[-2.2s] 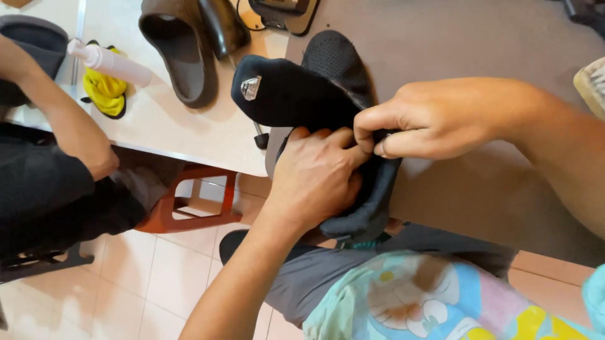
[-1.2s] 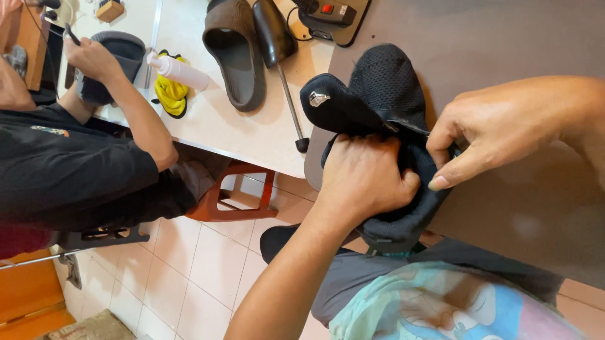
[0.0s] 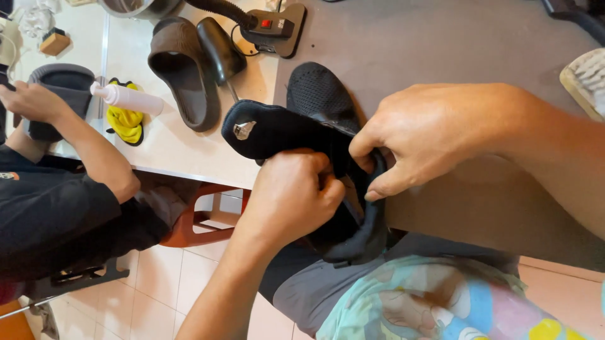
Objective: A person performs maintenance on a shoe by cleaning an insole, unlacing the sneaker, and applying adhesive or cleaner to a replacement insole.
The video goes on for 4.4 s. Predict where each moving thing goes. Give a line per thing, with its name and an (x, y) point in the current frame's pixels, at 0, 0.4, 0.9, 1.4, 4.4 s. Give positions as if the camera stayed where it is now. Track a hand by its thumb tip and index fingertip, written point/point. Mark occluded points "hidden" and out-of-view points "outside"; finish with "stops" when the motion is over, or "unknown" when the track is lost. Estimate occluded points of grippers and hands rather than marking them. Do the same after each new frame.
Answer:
black sneaker: (326, 156) (314, 149) (300, 126) (303, 137) (302, 155)
blue and black insole: hidden (330, 182) (309, 140) (322, 161) (450, 53)
left hand: (329, 178)/(311, 191) (299, 178)/(296, 191) (303, 158)/(300, 170) (377, 234)/(346, 214) (324, 179)/(265, 131)
right hand: (374, 196)/(374, 176) (366, 191)/(376, 169) (324, 180)/(347, 193) (333, 192)/(367, 198) (450, 196)/(415, 158)

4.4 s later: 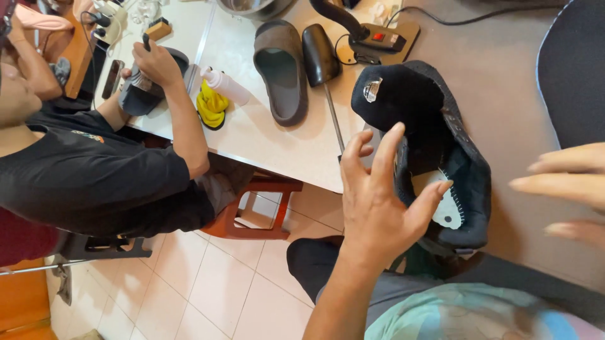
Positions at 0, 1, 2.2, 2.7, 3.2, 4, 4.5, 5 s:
blue and black insole: (575, 83) (575, 83) outside (586, 115) (533, 133) (537, 124) (499, 149) (516, 147)
left hand: (445, 183)/(399, 129) (396, 165)/(384, 138) (588, 221)/(596, 176) (553, 209)/(564, 199) (501, 222)/(502, 219) (491, 216)/(492, 210) (444, 223)/(431, 199) (497, 237)/(491, 223)
right hand: (553, 228)/(520, 183) (463, 196)/(453, 168) unknown

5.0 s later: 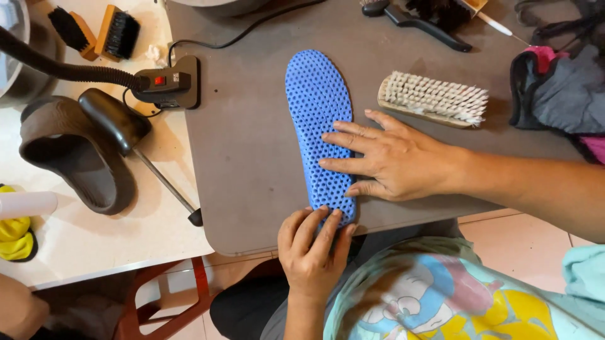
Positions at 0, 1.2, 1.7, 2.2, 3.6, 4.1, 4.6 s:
white foam pump bottle: hidden hidden hidden (335, 71) (363, 127) (364, 197) (367, 176)
left hand: (349, 223)/(338, 214) (351, 216)/(339, 208) (348, 215)/(338, 207) (345, 216)/(335, 209) (342, 217)/(333, 208) stops

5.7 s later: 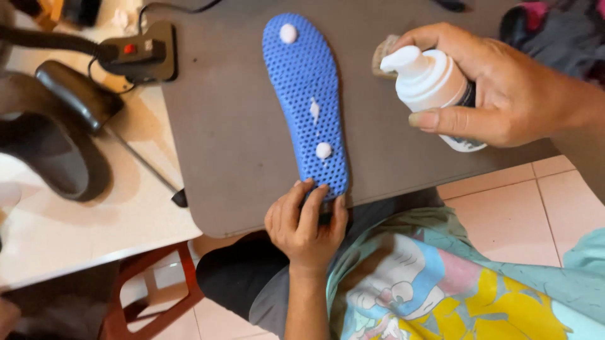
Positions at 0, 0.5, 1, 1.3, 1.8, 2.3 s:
wooden scrub brush with white bristles: (388, 57) (388, 57) (388, 57) (388, 57) outside outside
left hand: (336, 192)/(325, 188) (340, 191)/(327, 187) (344, 186)/(330, 184) (346, 184)/(331, 183) stops

